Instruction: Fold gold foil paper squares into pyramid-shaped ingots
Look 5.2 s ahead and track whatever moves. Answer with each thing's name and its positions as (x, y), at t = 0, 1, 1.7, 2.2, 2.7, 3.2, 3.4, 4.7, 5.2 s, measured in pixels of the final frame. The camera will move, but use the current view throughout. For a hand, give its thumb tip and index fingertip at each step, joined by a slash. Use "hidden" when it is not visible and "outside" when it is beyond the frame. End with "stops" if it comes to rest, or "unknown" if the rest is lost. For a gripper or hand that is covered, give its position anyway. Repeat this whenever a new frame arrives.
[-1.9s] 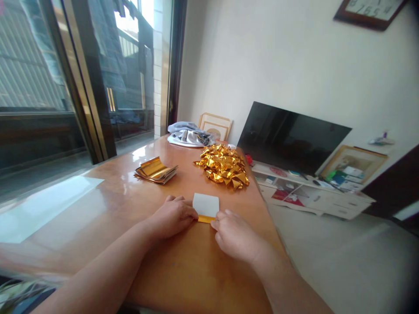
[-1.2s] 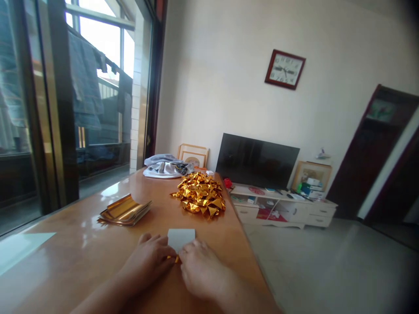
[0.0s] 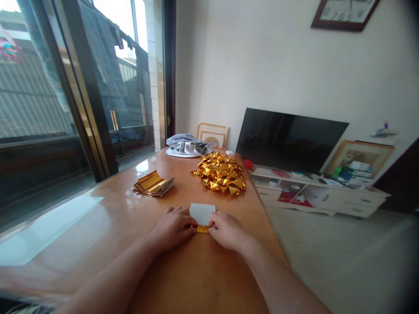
gold foil paper square with white back: (202, 217) (192, 205) (198, 215) stops
left hand: (196, 230)/(197, 229) (193, 210)/(192, 213) (194, 232)/(197, 234) (190, 225)/(192, 227) (188, 222)/(188, 225) stops
right hand: (215, 229)/(212, 229) (205, 218)/(205, 220) (210, 231)/(207, 232) (209, 224)/(209, 231) (208, 222)/(211, 223) (209, 223)/(211, 224) stops

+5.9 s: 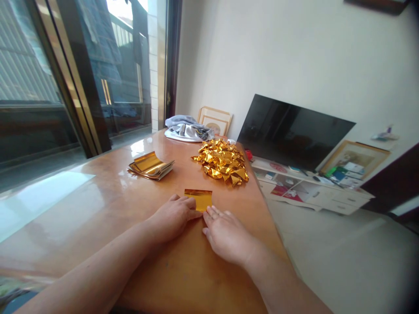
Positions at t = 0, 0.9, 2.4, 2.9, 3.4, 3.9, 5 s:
gold foil paper square with white back: (199, 201) (198, 202) (195, 204) (198, 203) (198, 203) (197, 204) (195, 190)
left hand: (196, 222)/(202, 220) (197, 220)/(204, 220) (183, 211)/(188, 213) (183, 210)/(188, 213) (188, 213)/(188, 210) (186, 212)/(188, 210) (189, 194)/(191, 191)
right hand: (205, 230)/(202, 213) (212, 219)/(205, 212) (200, 232)/(188, 218) (209, 230)/(198, 218) (225, 222)/(220, 222) (208, 211)/(208, 212) (197, 202)/(198, 203)

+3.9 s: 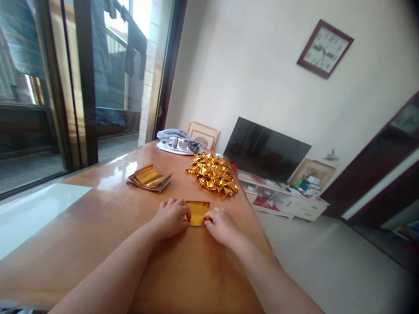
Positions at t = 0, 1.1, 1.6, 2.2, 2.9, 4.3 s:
gold foil paper square with white back: (197, 214) (199, 201) (205, 213) (204, 220) (201, 221) (200, 220)
left hand: (187, 222)/(189, 220) (194, 204)/(194, 201) (193, 218)/(197, 217) (194, 228)/(198, 230) (190, 220)/(192, 220) (191, 219)/(191, 217)
right hand: (208, 220)/(207, 221) (202, 211)/(201, 212) (216, 199)/(213, 199) (211, 234)/(206, 233) (210, 227)/(208, 228) (211, 228)/(210, 226)

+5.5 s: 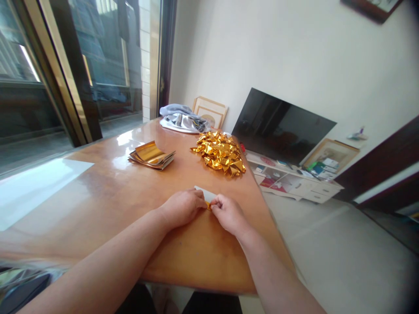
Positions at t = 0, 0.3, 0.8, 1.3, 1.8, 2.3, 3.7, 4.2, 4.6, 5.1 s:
gold foil paper square with white back: (206, 198) (208, 199) (207, 199) (203, 199) (203, 199) (206, 200) (211, 231) outside outside outside
left hand: (201, 208)/(207, 214) (201, 208)/(205, 214) (200, 208)/(207, 214) (186, 191)/(188, 195) (195, 196)/(186, 187) (196, 197)/(197, 201) (210, 217)/(207, 224) outside outside outside
right hand: (214, 207)/(212, 207) (220, 208)/(217, 208) (212, 217)/(210, 215) (209, 220)/(210, 218) (209, 220)/(209, 216) (210, 217)/(209, 216) (222, 220)/(222, 223) outside outside outside

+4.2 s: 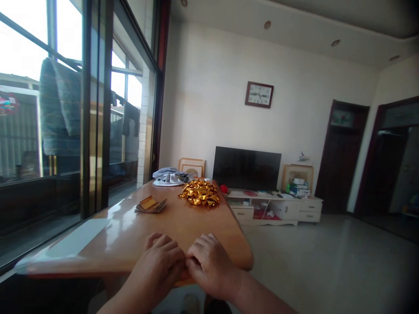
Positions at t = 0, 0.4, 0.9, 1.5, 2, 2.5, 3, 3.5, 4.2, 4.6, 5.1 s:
gold foil paper square with white back: (185, 275) (182, 291) (178, 290) (189, 295) (192, 292) (208, 262) (196, 270) (194, 250) (190, 237) (190, 243) (192, 248)
left hand: (182, 263)/(180, 272) (177, 273)/(171, 286) (171, 275)/(167, 289) (184, 279)/(185, 285) (176, 280)/(177, 288) (166, 264)/(164, 273) (185, 250)/(186, 248) (186, 239)/(186, 240) (191, 238)/(186, 233) (187, 239)/(186, 235) (188, 241)/(190, 239)
right hand: (191, 261)/(191, 264) (199, 266)/(200, 272) (214, 256)/(216, 263) (197, 275)/(199, 281) (202, 272)/(205, 280) (217, 249)/(221, 256) (206, 255)/(208, 261) (204, 241)/(203, 242) (189, 255)/(190, 250) (204, 229)/(203, 225) (201, 237)/(200, 231)

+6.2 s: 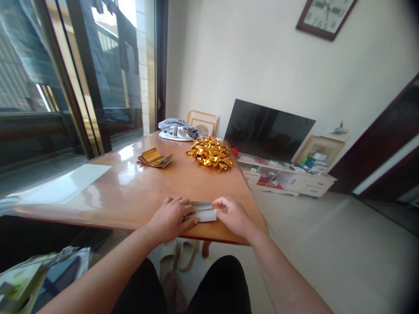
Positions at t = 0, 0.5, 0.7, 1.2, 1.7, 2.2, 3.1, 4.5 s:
gold foil paper square with white back: (203, 212) (201, 207) (201, 207) (199, 207) (195, 207) (195, 208) (196, 207) (198, 190)
left hand: (198, 220)/(196, 218) (199, 212)/(197, 212) (196, 206)/(198, 204) (194, 204)/(197, 201) (182, 205)/(187, 205) (187, 222)/(194, 219) (188, 213)/(189, 217) (193, 193)/(192, 199)
right hand: (216, 212)/(213, 208) (210, 210)/(209, 215) (208, 208)/(208, 209) (199, 218)/(198, 213) (196, 224)/(196, 211) (198, 225)/(198, 212) (205, 213)/(200, 212) (203, 200)/(200, 197)

